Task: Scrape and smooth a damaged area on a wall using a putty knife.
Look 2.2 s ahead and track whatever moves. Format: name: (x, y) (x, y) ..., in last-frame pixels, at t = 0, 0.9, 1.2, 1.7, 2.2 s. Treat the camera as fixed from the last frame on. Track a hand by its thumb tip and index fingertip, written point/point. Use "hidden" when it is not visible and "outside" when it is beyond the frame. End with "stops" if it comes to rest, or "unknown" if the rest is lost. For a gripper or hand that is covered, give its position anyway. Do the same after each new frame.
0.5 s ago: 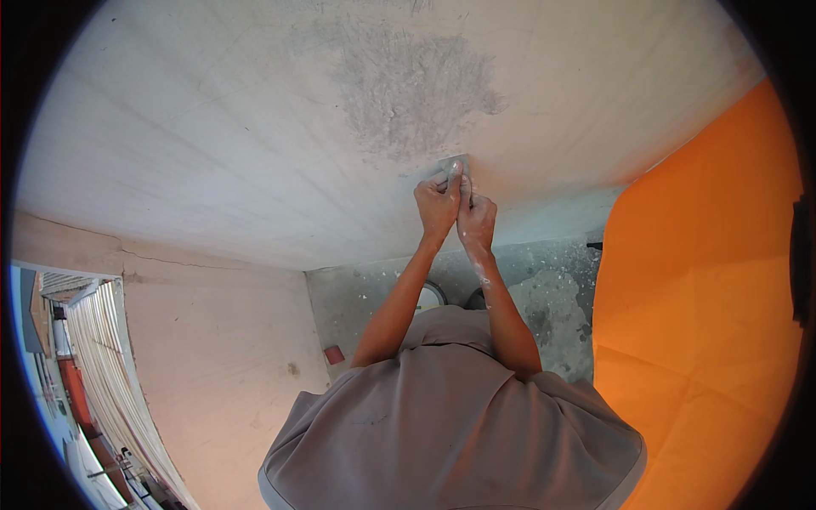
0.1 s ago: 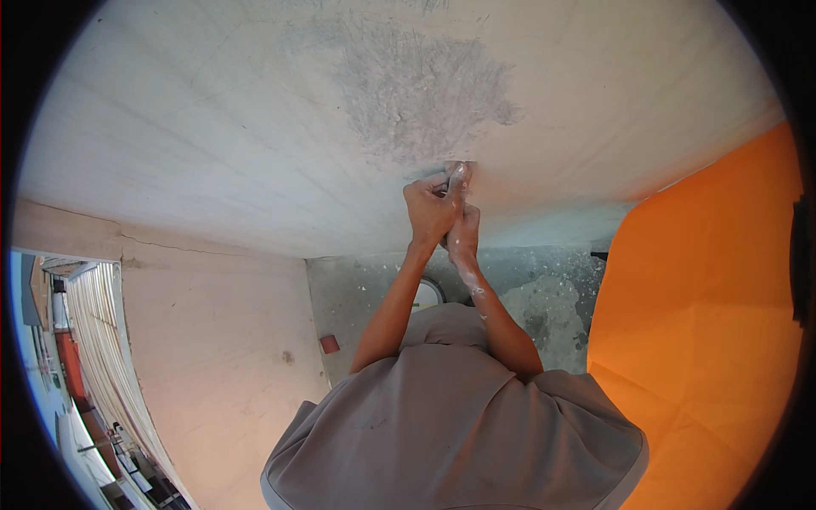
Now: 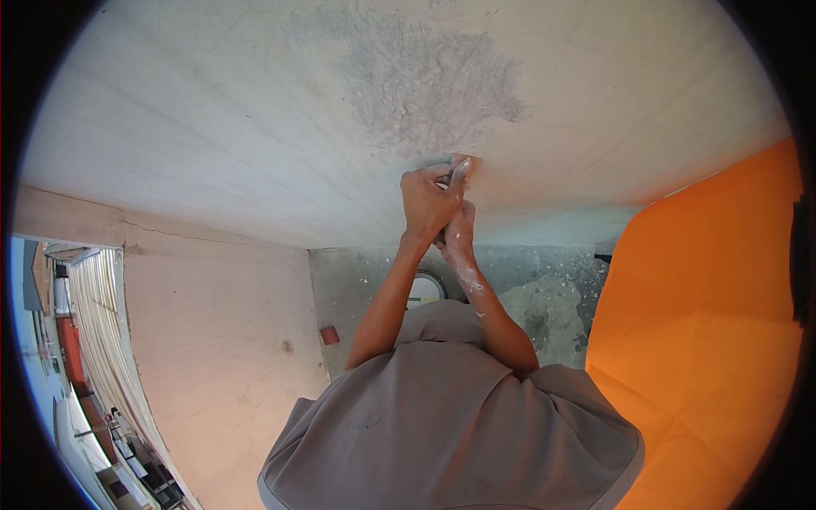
metal putty knife: (459, 171) (470, 175) (459, 174) (476, 175) (479, 176)
left hand: (466, 163)/(460, 178) (473, 169)/(472, 182) (470, 169)/(458, 181) (481, 170)/(480, 191) (480, 170)/(485, 189)
right hand: (450, 186)/(431, 206) (469, 187)/(454, 212) (455, 183)/(434, 192) (477, 190)/(466, 207) (483, 185)/(478, 202)

